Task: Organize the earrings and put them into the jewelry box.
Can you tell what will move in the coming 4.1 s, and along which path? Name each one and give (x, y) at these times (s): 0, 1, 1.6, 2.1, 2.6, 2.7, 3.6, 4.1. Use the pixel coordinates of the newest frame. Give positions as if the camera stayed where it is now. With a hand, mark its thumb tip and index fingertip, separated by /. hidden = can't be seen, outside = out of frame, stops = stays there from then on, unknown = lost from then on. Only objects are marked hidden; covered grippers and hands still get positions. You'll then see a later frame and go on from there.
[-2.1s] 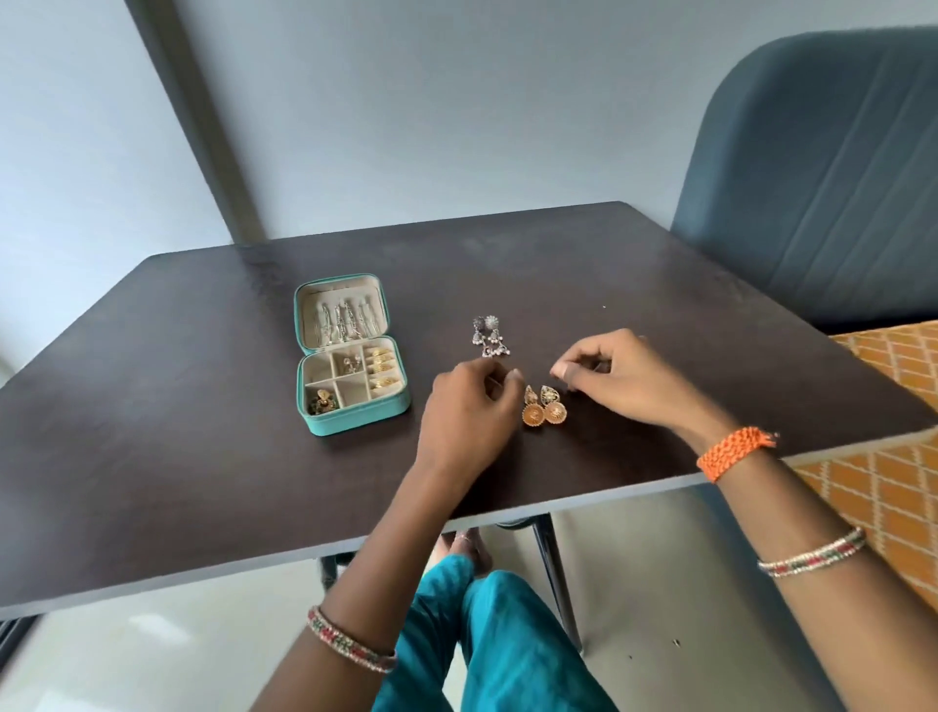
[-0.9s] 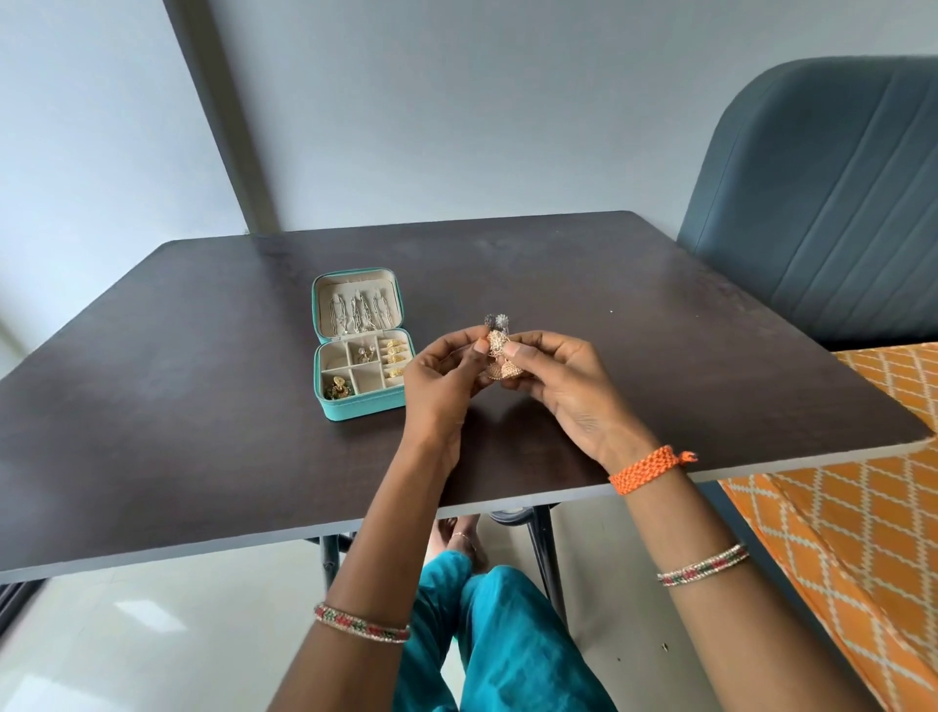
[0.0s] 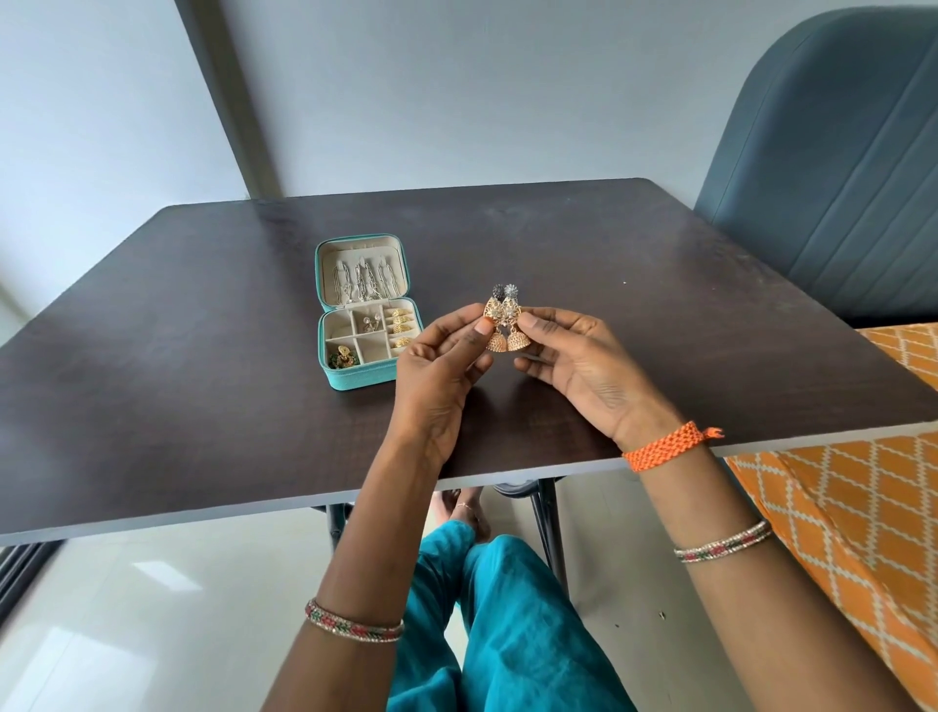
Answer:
gold bell-shaped earring: (495, 326) (475, 313) (447, 289) (353, 318) (330, 312) (338, 319) (342, 324) (351, 325)
gold bell-shaped earring: (514, 324) (539, 308) (526, 273) (425, 291) (353, 284) (361, 295) (363, 297) (356, 311)
left hand: (489, 328)/(486, 310) (471, 305)/(462, 293) (436, 290)/(432, 273) (347, 307)/(343, 299) (331, 296)/(314, 290) (337, 304)/(318, 298) (328, 310)/(326, 317) (339, 314)/(319, 291)
right hand: (520, 321)/(513, 314) (542, 301)/(539, 296) (538, 276)/(527, 267) (427, 292)/(422, 283) (355, 279)/(351, 273) (361, 284)/(356, 282) (361, 287)/(359, 286) (357, 299)/(355, 314)

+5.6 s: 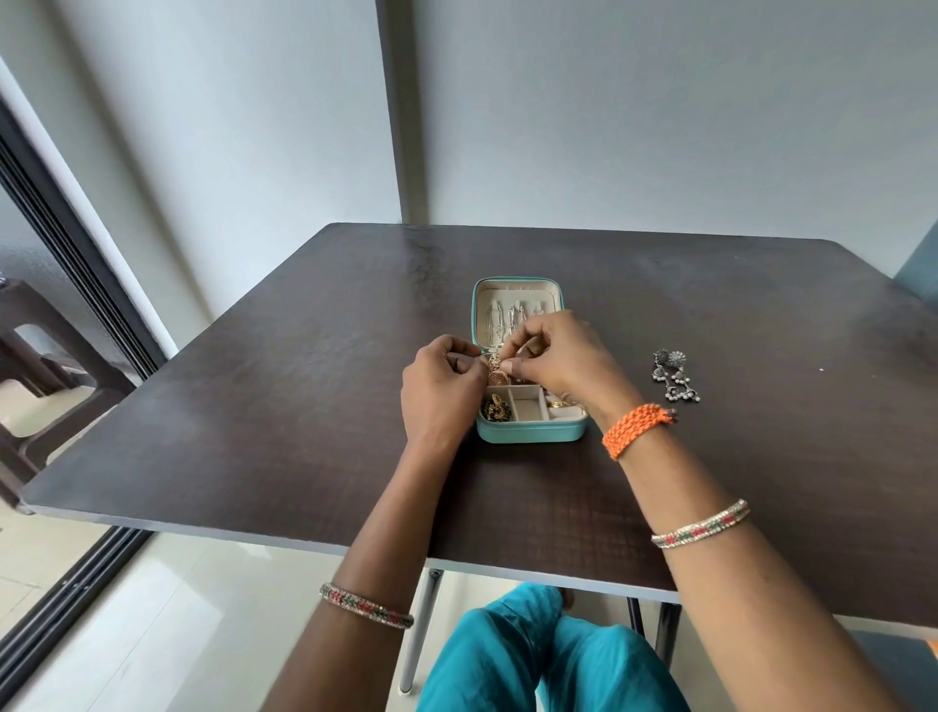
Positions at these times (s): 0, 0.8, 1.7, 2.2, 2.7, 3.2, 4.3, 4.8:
silver dangling earring: (664, 376) (664, 376) (664, 376) (664, 376) (662, 362) (697, 328) (723, 332) (693, 336)
silver dangling earring: (682, 376) (682, 376) (682, 376) (682, 376) (692, 370) (710, 338) (748, 333) (732, 343)
left hand: (476, 359)/(480, 352) (473, 356)/(480, 352) (515, 331)/(530, 325) (654, 341)/(645, 345) (657, 334)/(656, 338) (689, 303)/(690, 306) (700, 312)/(709, 281) (679, 309)/(677, 285)
right hand: (502, 368)/(503, 360) (498, 361)/(496, 359) (650, 310)/(644, 321) (687, 339)/(687, 351) (682, 344)/(694, 353) (705, 322)/(705, 309) (723, 318)/(721, 277) (712, 316)/(702, 282)

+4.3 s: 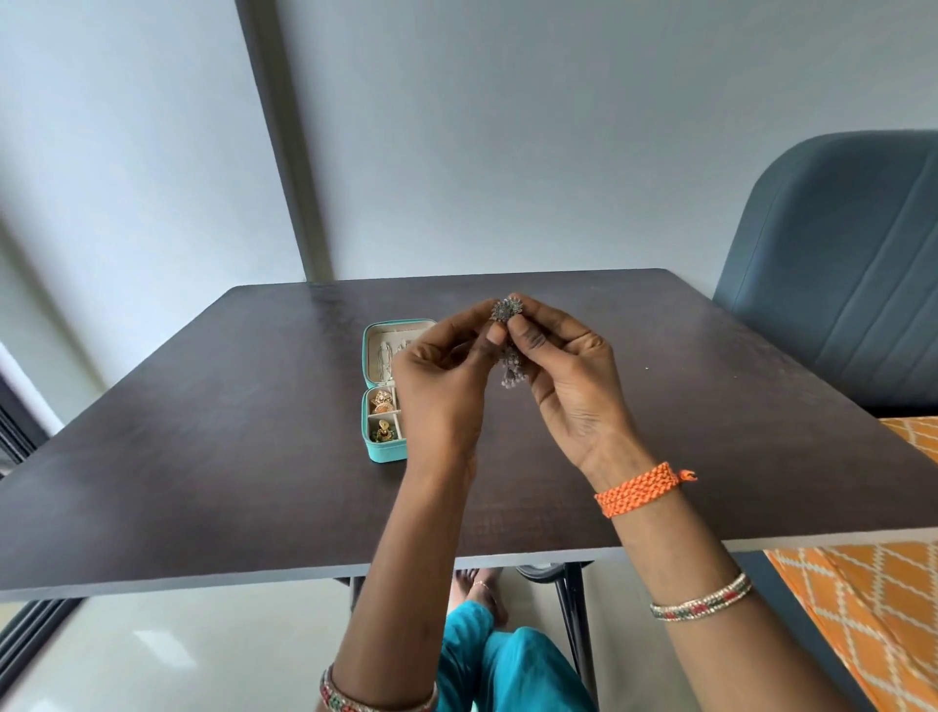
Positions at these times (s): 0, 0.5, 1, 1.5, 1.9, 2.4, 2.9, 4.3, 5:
silver dangling earring: (506, 341) (485, 346) (478, 362) (466, 409) (451, 415) (448, 415) (466, 410) (434, 407) hidden
silver dangling earring: (514, 339) (500, 346) (489, 361) (487, 406) (476, 411) (477, 415) (489, 409) (469, 403) (428, 392)
left hand: (500, 329)/(498, 307) (481, 329)/(479, 312) (467, 345)/(470, 334) (462, 383)/(469, 378) (448, 387)/(462, 375) (468, 391)/(476, 379) (477, 377)/(491, 375) (425, 379)/(425, 380) (409, 396)/(404, 403)
right hand: (514, 332)/(509, 303) (505, 331)/(491, 308) (506, 330)/(478, 324) (478, 381)/(470, 370) (465, 384)/(455, 374) (480, 399)/(457, 380) (493, 388)/(471, 371) (456, 377)/(450, 361) (424, 370)/(415, 359)

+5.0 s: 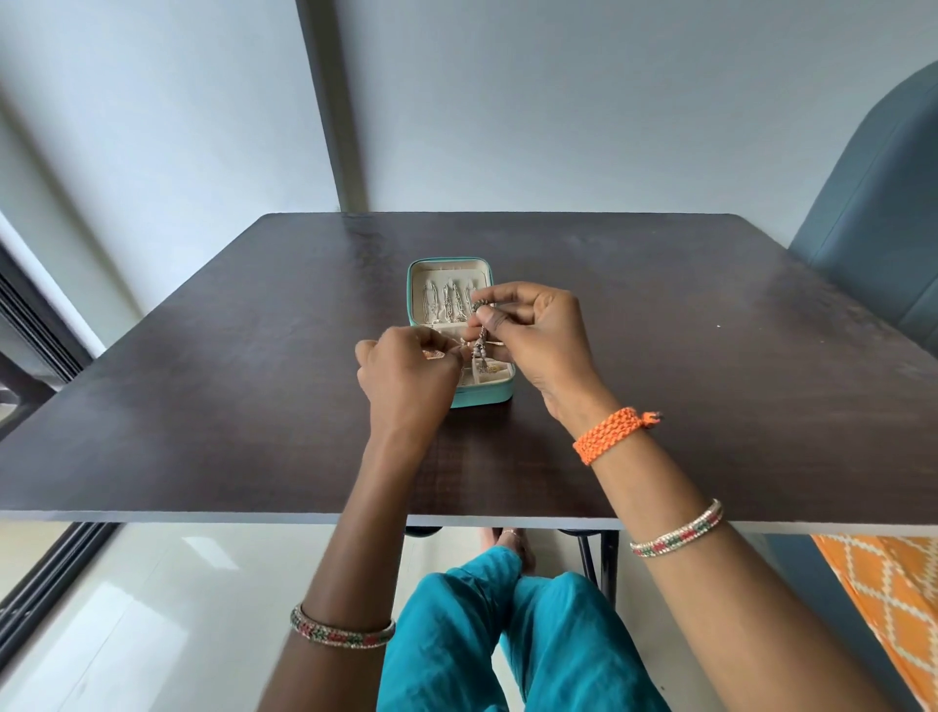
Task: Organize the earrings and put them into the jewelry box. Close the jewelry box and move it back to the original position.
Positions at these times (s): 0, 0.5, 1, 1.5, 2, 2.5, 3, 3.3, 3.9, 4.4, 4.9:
silver dangling earring: (482, 339) (463, 355) (462, 372) (467, 373) (467, 373) (467, 373) hidden hidden hidden hidden hidden
turquoise jewelry box: (457, 346) (457, 346) (457, 346) (457, 346) (456, 344) (455, 362) (453, 365) (455, 367) (454, 368) (450, 373) (449, 382)
left hand: (461, 342)/(455, 349) (396, 355)/(427, 339) (390, 374)/(420, 356) (381, 304)/(392, 324) (409, 297)/(408, 288) (406, 340)/(411, 312) (401, 337)/(433, 327) (402, 330)/(424, 334) (397, 332)/(416, 336) (385, 335)/(392, 334) (384, 363)/(382, 377)
right hand: (480, 314)/(472, 301) (462, 338)/(449, 328) (457, 354)/(451, 354) (506, 296)/(508, 308) (501, 309)/(504, 289) (519, 318)/(498, 307) (482, 345)/(490, 339) (484, 358)/(477, 332) (467, 394)/(472, 345) (478, 386)/(487, 361) (435, 407)/(465, 345)

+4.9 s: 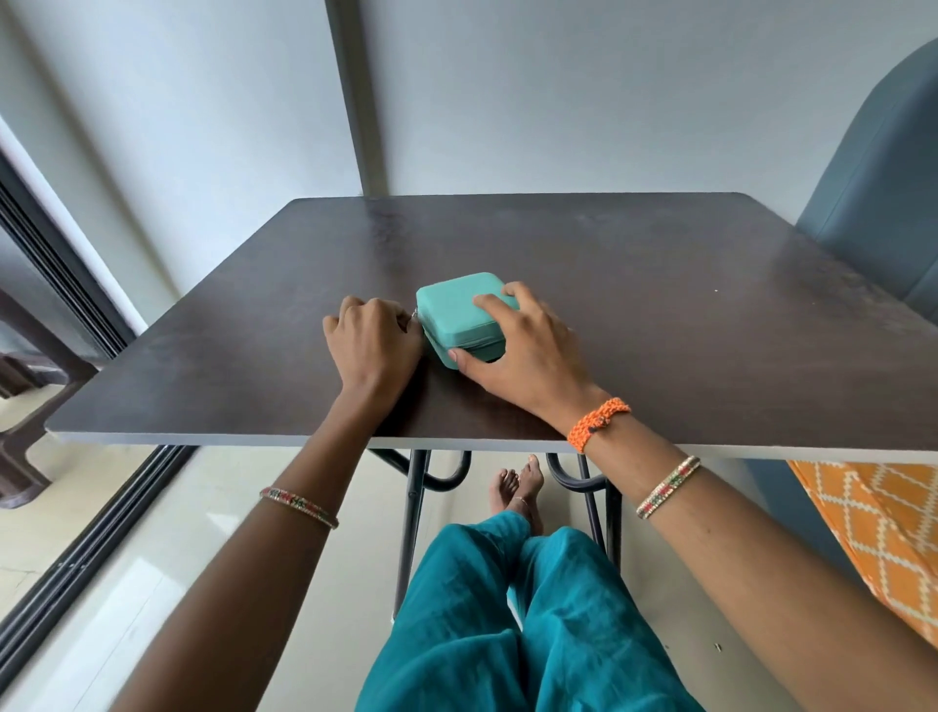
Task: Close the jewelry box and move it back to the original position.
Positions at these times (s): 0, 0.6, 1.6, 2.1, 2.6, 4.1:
turquoise jewelry box: (466, 319) (468, 317) (472, 317) (479, 316) (483, 318) (412, 208)
left hand: (409, 318)/(407, 332) (443, 363)/(447, 380) (469, 309)/(434, 294) (469, 310)/(440, 292) (473, 314)/(443, 293) (386, 230)/(390, 223)
right hand: (454, 352)/(479, 301) (491, 341)/(488, 291) (495, 344)/(498, 357) (534, 300)/(539, 309) (509, 288)/(494, 280) (450, 239)/(436, 224)

